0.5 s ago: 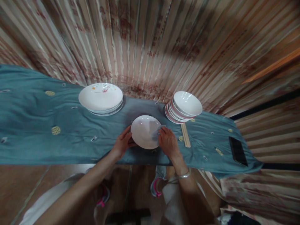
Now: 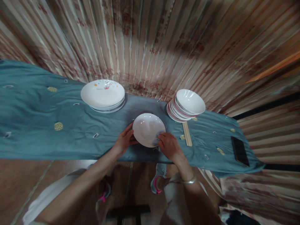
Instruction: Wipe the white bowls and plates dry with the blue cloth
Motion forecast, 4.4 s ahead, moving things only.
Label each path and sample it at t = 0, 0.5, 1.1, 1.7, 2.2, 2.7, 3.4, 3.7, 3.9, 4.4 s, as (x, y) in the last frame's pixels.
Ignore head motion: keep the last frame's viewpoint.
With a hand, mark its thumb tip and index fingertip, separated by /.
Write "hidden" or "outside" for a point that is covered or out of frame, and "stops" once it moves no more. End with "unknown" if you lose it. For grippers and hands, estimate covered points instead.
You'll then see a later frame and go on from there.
light blue cloth: (157, 138) (150, 144) (141, 145) (138, 142) (137, 130) (140, 125) (146, 123) (148, 123) (150, 123) (154, 127)
right hand: (160, 140)/(156, 140) (154, 146)/(147, 144) (143, 146)/(138, 142) (136, 137)/(131, 133) (138, 131)/(132, 124) (141, 129)/(137, 120) (147, 126)/(144, 119) (149, 127)/(146, 119) (152, 127)/(149, 120) (156, 129)/(153, 124)

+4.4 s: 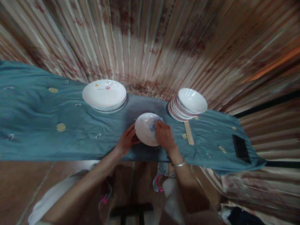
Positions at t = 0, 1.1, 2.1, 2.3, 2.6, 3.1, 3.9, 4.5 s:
light blue cloth: (156, 126) (159, 134) (155, 138) (151, 139) (148, 138) (144, 135) (140, 130) (144, 124)
right hand: (158, 129)/(155, 123) (162, 138)/(157, 135) (157, 143)/(150, 141) (155, 144)/(148, 141) (152, 143)/(144, 139) (149, 141)/(140, 135) (145, 133)/(136, 128) (146, 128)/(142, 122)

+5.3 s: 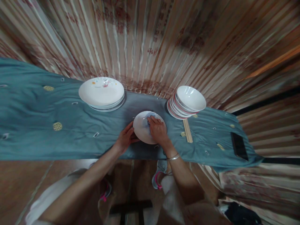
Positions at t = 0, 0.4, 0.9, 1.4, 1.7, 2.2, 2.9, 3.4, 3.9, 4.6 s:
light blue cloth: (150, 121) (152, 122) (154, 126) (155, 130) (156, 133) (155, 136) (149, 137) (144, 135) (143, 131) (146, 126)
right hand: (151, 125)/(147, 119) (154, 125)/(151, 120) (157, 128)/(153, 123) (159, 133)/(156, 129) (159, 135)/(155, 133) (158, 139)/(153, 137) (151, 143)/(146, 140) (147, 141)/(141, 137) (147, 138)/(140, 132) (149, 133)/(144, 126)

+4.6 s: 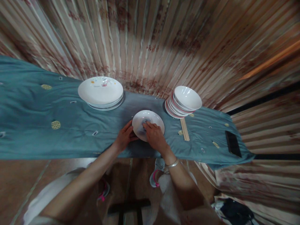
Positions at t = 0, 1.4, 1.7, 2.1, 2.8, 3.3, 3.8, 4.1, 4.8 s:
light blue cloth: (145, 125) (141, 134) (136, 131) (132, 122) (147, 114) (158, 124) (161, 140) (153, 149) (148, 142)
right hand: (147, 131)/(142, 125) (145, 139)/(137, 135) (141, 136)/(133, 131) (137, 129)/(130, 121) (150, 117)/(147, 110) (162, 123)/(159, 118) (165, 136)/(162, 132) (158, 142)/(157, 141) (152, 136)/(150, 137)

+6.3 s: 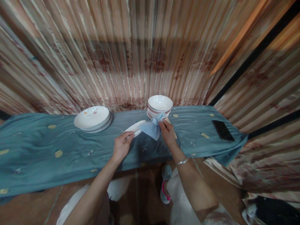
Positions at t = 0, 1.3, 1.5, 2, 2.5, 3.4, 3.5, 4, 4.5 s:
white bowl: (134, 130) (137, 135) (137, 137) (138, 141) stops
light blue cloth: (153, 128) (130, 130) (131, 129) (134, 125) (138, 126) (148, 135) (148, 135) (149, 140) (149, 145)
left hand: (134, 135)/(135, 134) (122, 138)/(122, 132) (124, 137)/(122, 134) (125, 137)/(125, 134) (125, 137)/(126, 134) (125, 136)/(126, 133) stops
right hand: (160, 121)/(158, 126) (120, 138)/(118, 133) (122, 133)/(121, 130) (134, 126)/(133, 126) (140, 128)/(137, 126) (147, 140)/(148, 132) (147, 142)/(148, 133) (146, 150)/(148, 137) (142, 160)/(142, 144)

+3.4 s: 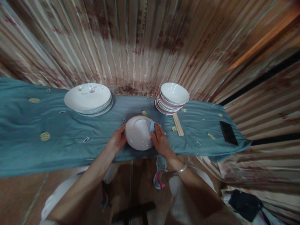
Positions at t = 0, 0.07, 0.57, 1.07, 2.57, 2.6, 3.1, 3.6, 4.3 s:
light blue cloth: (153, 127) (153, 128) (154, 134) (154, 139) (140, 133) (140, 133) (138, 128) (138, 122) (137, 119)
right hand: (152, 133)/(153, 123) (151, 135)/(153, 125) (149, 143)/(154, 129) (144, 153)/(147, 137) (129, 146)/(124, 138) (129, 146)/(124, 138) (123, 140)/(121, 135) (123, 128)/(123, 126) (129, 118)/(129, 119)

